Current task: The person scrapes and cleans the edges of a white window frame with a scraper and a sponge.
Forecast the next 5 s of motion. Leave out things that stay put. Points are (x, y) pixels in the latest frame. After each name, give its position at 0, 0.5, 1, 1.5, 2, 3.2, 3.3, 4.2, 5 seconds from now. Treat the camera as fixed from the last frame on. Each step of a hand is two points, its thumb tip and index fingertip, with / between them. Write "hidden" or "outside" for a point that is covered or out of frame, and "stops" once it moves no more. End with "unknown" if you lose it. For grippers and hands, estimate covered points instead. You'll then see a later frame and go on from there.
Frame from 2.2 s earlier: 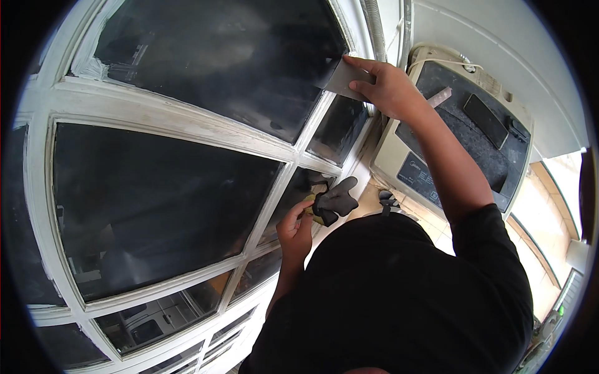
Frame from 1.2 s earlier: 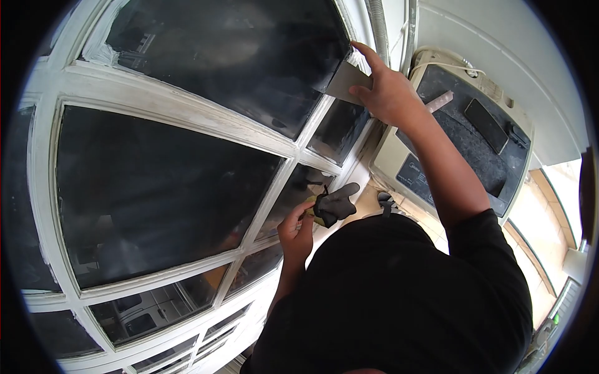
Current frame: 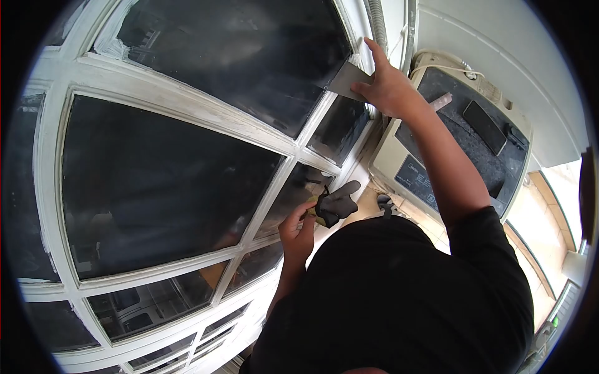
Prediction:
metal scraper: (350, 82) (353, 76) (355, 74) (367, 89) (338, 190) (293, 253) (291, 261) (299, 233) (339, 165)
yellow and grey cleaning cloth: (335, 205) (334, 206) (335, 205) (336, 204) hidden (333, 90) (329, 94) (329, 103) (333, 106)
right hand: (358, 84)/(370, 40) (361, 79)/(377, 34) (362, 79)/(379, 37) (376, 94)/(379, 61) (344, 194)/(350, 183) (322, 110)/(323, 100) (322, 112)/(327, 106) (326, 117)/(323, 110) (340, 117)/(327, 112)

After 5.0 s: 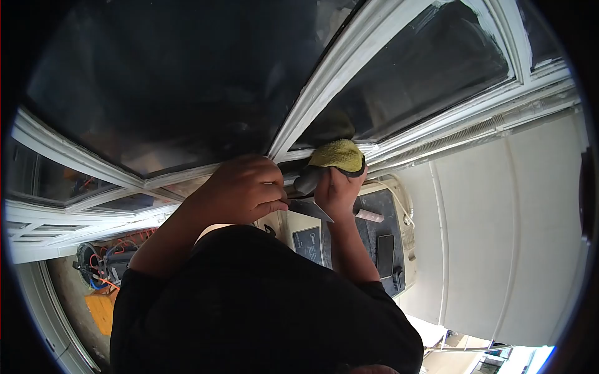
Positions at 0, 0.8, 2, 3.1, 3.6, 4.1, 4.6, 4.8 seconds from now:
metal scraper: (307, 209) (304, 211) (304, 207) (303, 211) (302, 212) (298, 211) (292, 216) (293, 216)
yellow and grey cleaning cloth: (334, 160) (353, 162) (488, 104) (480, 109) (469, 111) (443, 138) (419, 196) (407, 166)
right hand: (327, 170)/(327, 159) (328, 173)/(343, 162) (457, 85)/(473, 85) (428, 89)/(468, 108) (418, 96)/(451, 113) (426, 129)/(437, 137) (460, 167)/(446, 158) (436, 134)/(436, 134)

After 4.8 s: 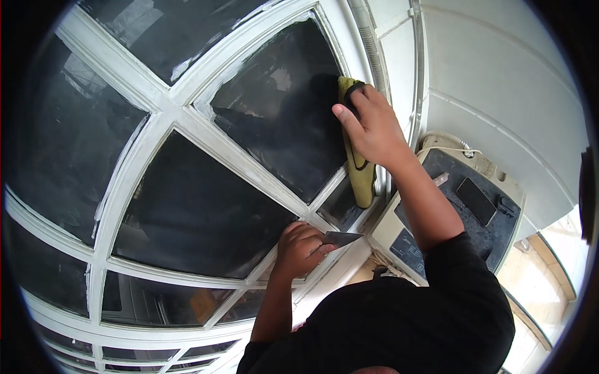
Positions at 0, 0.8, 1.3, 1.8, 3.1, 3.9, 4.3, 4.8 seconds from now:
yellow and grey cleaning cloth: (357, 145) (348, 114) (345, 102) (339, 88) (335, 82) (336, 75) (333, 67) (332, 62)
right hand: (338, 110)/(352, 103) (319, 100)/(338, 74) (319, 103)/(343, 76) (310, 84)/(336, 58) (304, 79)/(329, 43) (302, 73)/(328, 38) (286, 73)/(320, 30) (283, 79)/(319, 29)

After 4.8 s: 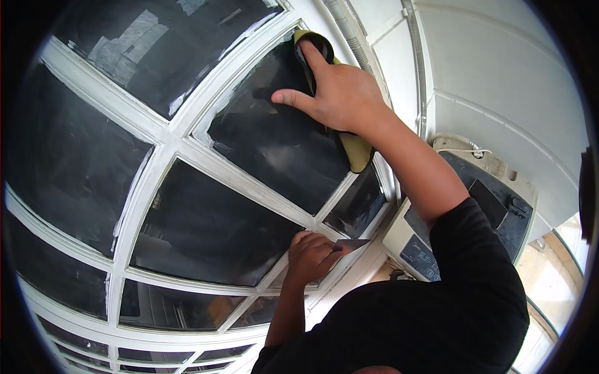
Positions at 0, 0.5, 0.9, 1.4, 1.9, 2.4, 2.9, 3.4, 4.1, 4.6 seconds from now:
yellow and grey cleaning cloth: (320, 79) (318, 81) (320, 83) (319, 78) (326, 73) (320, 70) (327, 74) (325, 74) (281, 95) (263, 119)
right hand: (272, 103)/(306, 46) (273, 99)/(311, 44) (277, 108)/(311, 49) (280, 100)/(309, 42) (278, 92)/(311, 40) (279, 115)/(305, 53) (278, 108)/(312, 51) (278, 113)/(309, 58) (249, 179)/(262, 104) (244, 179)/(258, 103)

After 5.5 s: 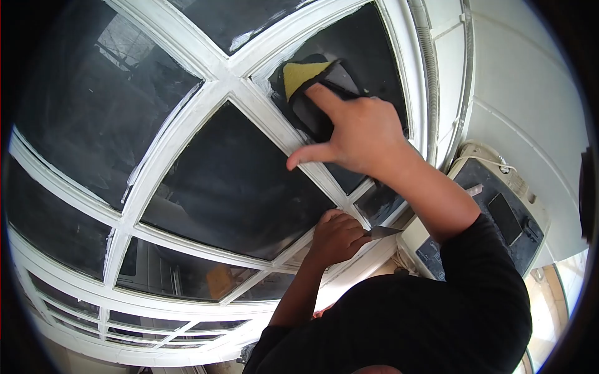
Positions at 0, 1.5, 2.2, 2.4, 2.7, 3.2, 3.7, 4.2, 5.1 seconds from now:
metal scraper: (382, 233) (382, 232) (383, 231) (382, 231) (382, 231) (383, 230) (382, 231) (348, 270) (291, 324)
yellow and grey cleaning cloth: (316, 92) (298, 113) (308, 145) (310, 146) (303, 135) (301, 131) (297, 116) (310, 133) (322, 314)
left hand: (370, 239)/(360, 237) (371, 238)/(362, 235) (370, 238)/(365, 235) (371, 237)/(361, 235) (371, 237)/(362, 236) (371, 236)/(362, 234) (370, 237)/(362, 236) (370, 253)/(364, 250) (294, 331)/(294, 329)
right hand: (294, 168)/(312, 91) (291, 187)/(301, 112) (410, 65)/(301, 117) (405, 71)/(301, 121) (401, 52)/(287, 99) (302, 213)/(299, 113) (281, 201)/(294, 114) (307, 200)/(310, 117) (339, 312)/(331, 289)

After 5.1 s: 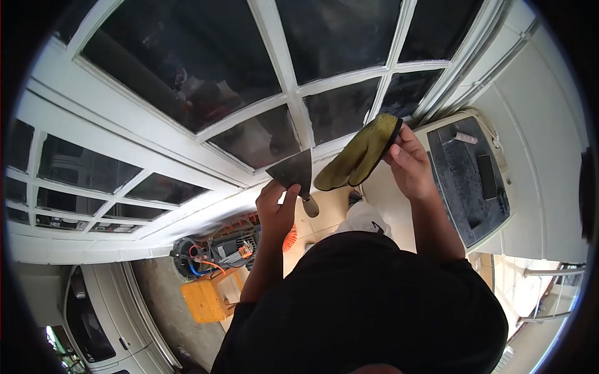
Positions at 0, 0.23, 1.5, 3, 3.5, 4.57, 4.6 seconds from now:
metal scraper: (295, 173) (286, 196) (303, 168) (423, 7) stops
yellow and grey cleaning cloth: (362, 152) (324, 188) hidden (422, 40) stops
left hand: (297, 185)/(296, 182) (286, 205)/(284, 205) (318, 180)/(324, 148) (426, 30)/(410, 20) (429, 31)/(410, 18) stops
right hand: (393, 147)/(382, 123) (341, 190)/(331, 161) (325, 182)/(322, 176) (430, 27)/(428, 27) (428, 28)/(424, 23) stops

